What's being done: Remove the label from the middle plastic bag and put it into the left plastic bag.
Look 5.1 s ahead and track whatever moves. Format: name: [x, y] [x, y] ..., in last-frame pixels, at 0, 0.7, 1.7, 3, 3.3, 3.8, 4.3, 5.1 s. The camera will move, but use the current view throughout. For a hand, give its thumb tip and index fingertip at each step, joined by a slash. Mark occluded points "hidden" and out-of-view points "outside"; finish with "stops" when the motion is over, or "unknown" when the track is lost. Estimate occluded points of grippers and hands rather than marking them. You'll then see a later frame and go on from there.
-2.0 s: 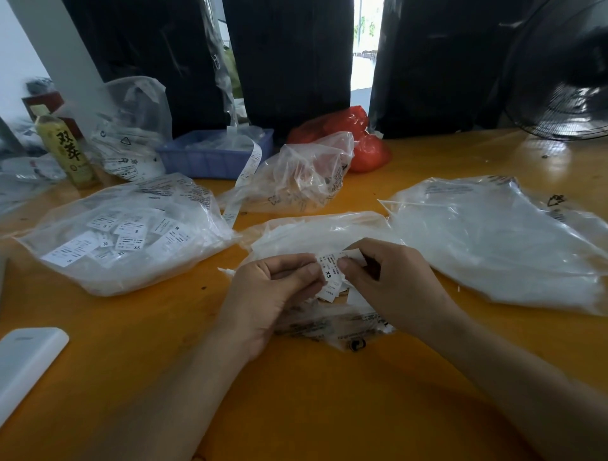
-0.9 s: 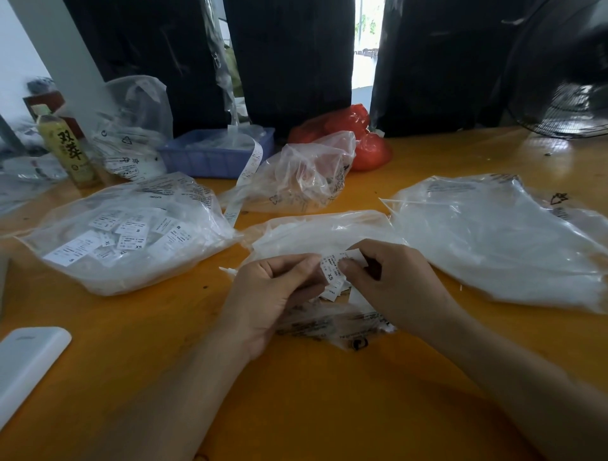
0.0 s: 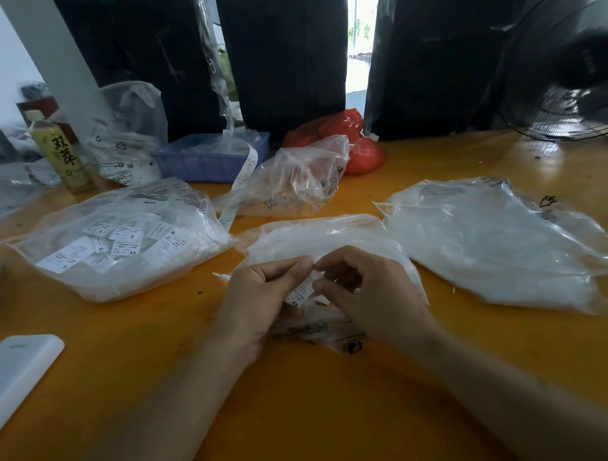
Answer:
white printed label: [302, 290] [184, 224] hidden hidden hidden hidden hidden hidden
white printed label: hidden hidden hidden hidden hidden hidden [374, 263] [350, 241]
small clear plastic sleeve: [302, 288] [184, 224] hidden hidden hidden hidden hidden hidden
small clear plastic sleeve: hidden hidden hidden [332, 270] [326, 272] [309, 275] stops
left hand: [312, 258]/[313, 255] [170, 226]/[173, 209] [262, 234]/[267, 237] [327, 271]/[328, 267] [319, 261]/[316, 258] [306, 267]/[304, 258] [305, 263]/[311, 256] [310, 265]/[315, 255]
right hand: [315, 281]/[315, 267] [351, 247]/[346, 243] [482, 253]/[462, 253] [336, 252]/[341, 265] [333, 260]/[332, 263] [344, 274]/[351, 259] [350, 258]/[354, 268] [364, 234]/[365, 228]

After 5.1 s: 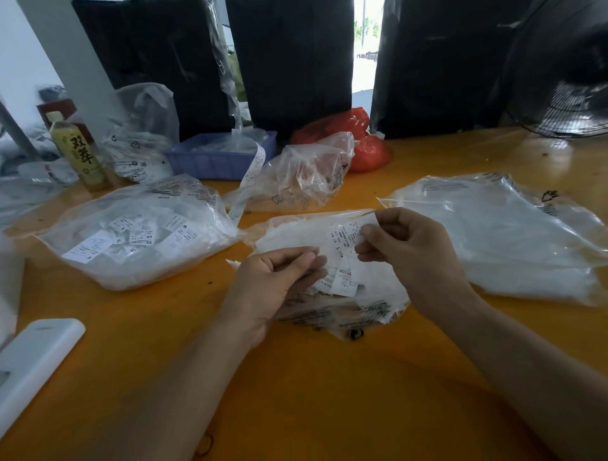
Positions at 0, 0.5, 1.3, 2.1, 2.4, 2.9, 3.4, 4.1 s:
white printed label: [352, 233] [344, 237] [329, 262] [316, 277] [324, 258] [149, 229] hidden hidden
small clear plastic sleeve: [315, 266] [318, 265] [319, 270] [315, 277] [324, 258] [149, 229] hidden hidden
left hand: [314, 255]/[319, 246] [316, 256]/[320, 246] [322, 258]/[323, 248] [322, 257]/[323, 246] [319, 261]/[317, 239] [134, 237]/[142, 224] [165, 218]/[139, 214] [315, 243]/[317, 237]
right hand: [366, 226]/[367, 220] [362, 229]/[360, 223] [345, 245]/[339, 244] [326, 259]/[333, 247] [341, 244]/[346, 235] [356, 233]/[357, 226] [483, 233]/[470, 232] [410, 212]/[396, 198]

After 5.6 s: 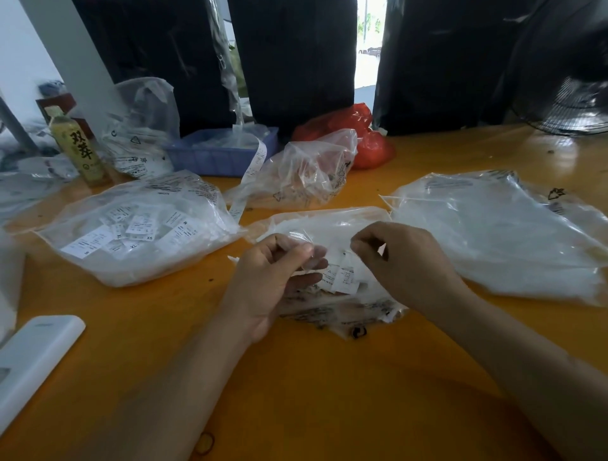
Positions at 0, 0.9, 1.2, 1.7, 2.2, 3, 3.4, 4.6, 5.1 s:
white printed label: hidden [356, 261] [353, 233] [349, 220] [346, 226] [341, 244] [343, 240] [343, 261] [322, 285]
small clear plastic sleeve: [306, 254] [309, 264] [309, 263] [314, 267] [317, 268] [316, 269] [320, 270] [320, 274] [321, 283]
left hand: [312, 246]/[310, 251] [314, 253]/[317, 247] [309, 243]/[318, 243] [319, 254]/[317, 250] [323, 258]/[323, 251] [318, 253]/[322, 247] [327, 258]/[327, 251] [321, 259]/[324, 251] [330, 254]/[330, 245]
right hand: [350, 240]/[349, 241] [337, 255]/[337, 264] [367, 218]/[370, 216] [361, 227]/[373, 205] [366, 221]/[367, 218] [363, 233]/[358, 230] [367, 229]/[362, 224] [359, 245]/[355, 245] [336, 260]/[342, 255]

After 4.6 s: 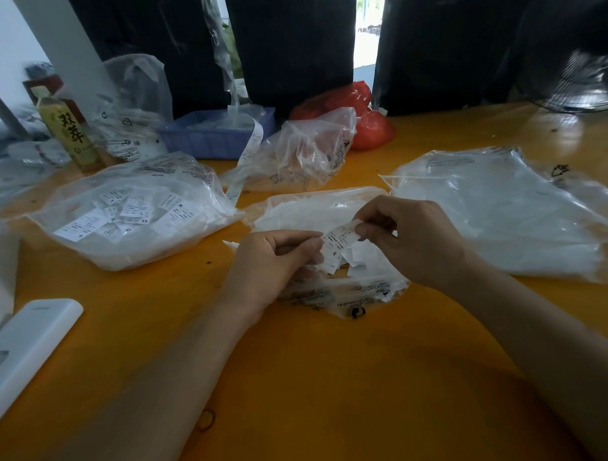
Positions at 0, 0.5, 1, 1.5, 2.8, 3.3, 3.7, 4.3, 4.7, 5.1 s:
white printed label: [341, 239] [320, 262] [310, 259] [247, 193] [161, 205] stops
small clear plastic sleeve: [318, 254] [319, 262] [311, 259] [247, 193] hidden hidden hidden hidden hidden hidden
small clear plastic sleeve: hidden hidden hidden hidden hidden [326, 228] [322, 242] [303, 237] [301, 243] [305, 251]
left hand: [320, 238]/[322, 231] [328, 232]/[328, 223] [320, 229]/[321, 220] [230, 203]/[240, 187] [294, 220]/[307, 238] [340, 235]/[333, 210] [319, 234]/[325, 236] [308, 231]/[304, 233] [303, 231]/[312, 228] [308, 238]/[308, 232]
right hand: [358, 225]/[354, 224] [334, 239]/[341, 234] [331, 242]/[331, 237] [360, 210]/[360, 208] [479, 207]/[472, 203] [346, 222]/[338, 210] [326, 235]/[334, 220] [360, 205]/[355, 208] [340, 256]/[354, 226] [353, 234]/[353, 242]

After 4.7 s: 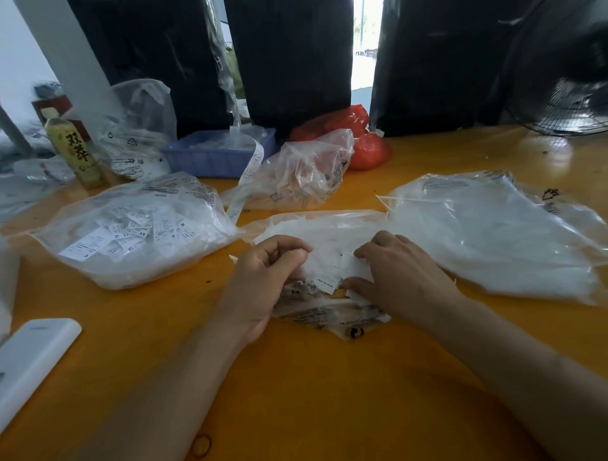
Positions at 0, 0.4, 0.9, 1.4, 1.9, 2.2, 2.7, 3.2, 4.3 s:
white XXL label: [356, 269] [363, 269] [357, 238] [357, 221] [344, 235] [343, 236] [345, 236] [339, 247] [345, 247]
small clear plastic sleeve: [300, 264] [304, 272] [312, 272] [314, 272] [323, 275] [324, 275] [323, 275] [321, 274] [322, 270]
left hand: [302, 252]/[311, 249] [307, 259]/[307, 253] [319, 261]/[320, 254] [315, 254]/[320, 248] [327, 266]/[328, 256] [328, 269]/[330, 259] [321, 271]/[326, 257] [321, 264]/[327, 257] [315, 261]/[321, 241]
right hand: [338, 277]/[352, 246] [351, 255]/[351, 263] [372, 231]/[372, 230] [371, 219]/[375, 213] [359, 229]/[361, 224] [358, 230]/[360, 224] [360, 229]/[362, 223] [360, 233]/[361, 231] [362, 235]/[363, 233]

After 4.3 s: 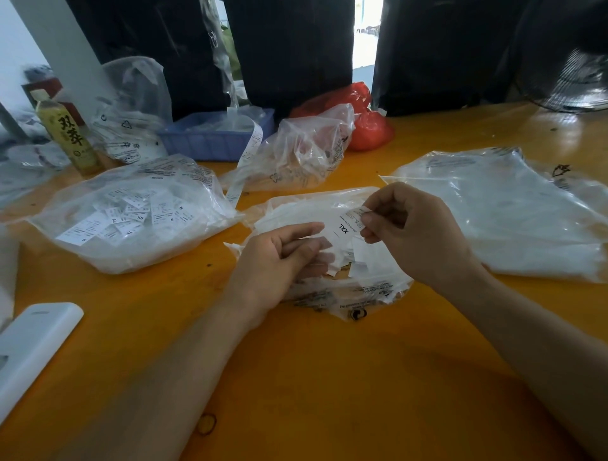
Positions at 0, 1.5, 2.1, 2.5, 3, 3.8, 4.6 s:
white XXL label: [349, 225] [332, 241] [255, 229] [207, 222] [150, 214] stops
small clear plastic sleeve: [324, 250] [325, 248] [251, 234] [205, 224] [150, 214] stops
left hand: [317, 242]/[323, 222] [322, 248]/[317, 219] [162, 214]/[164, 219] [202, 195]/[204, 194] [285, 219]/[297, 225] [292, 220]/[303, 228] [294, 222]/[307, 229]
right hand: [365, 215]/[367, 212] [351, 225]/[352, 217] [365, 211]/[357, 211] [467, 191]/[453, 193] [486, 203]/[476, 209] [484, 190]/[477, 212] [423, 175]/[423, 201]

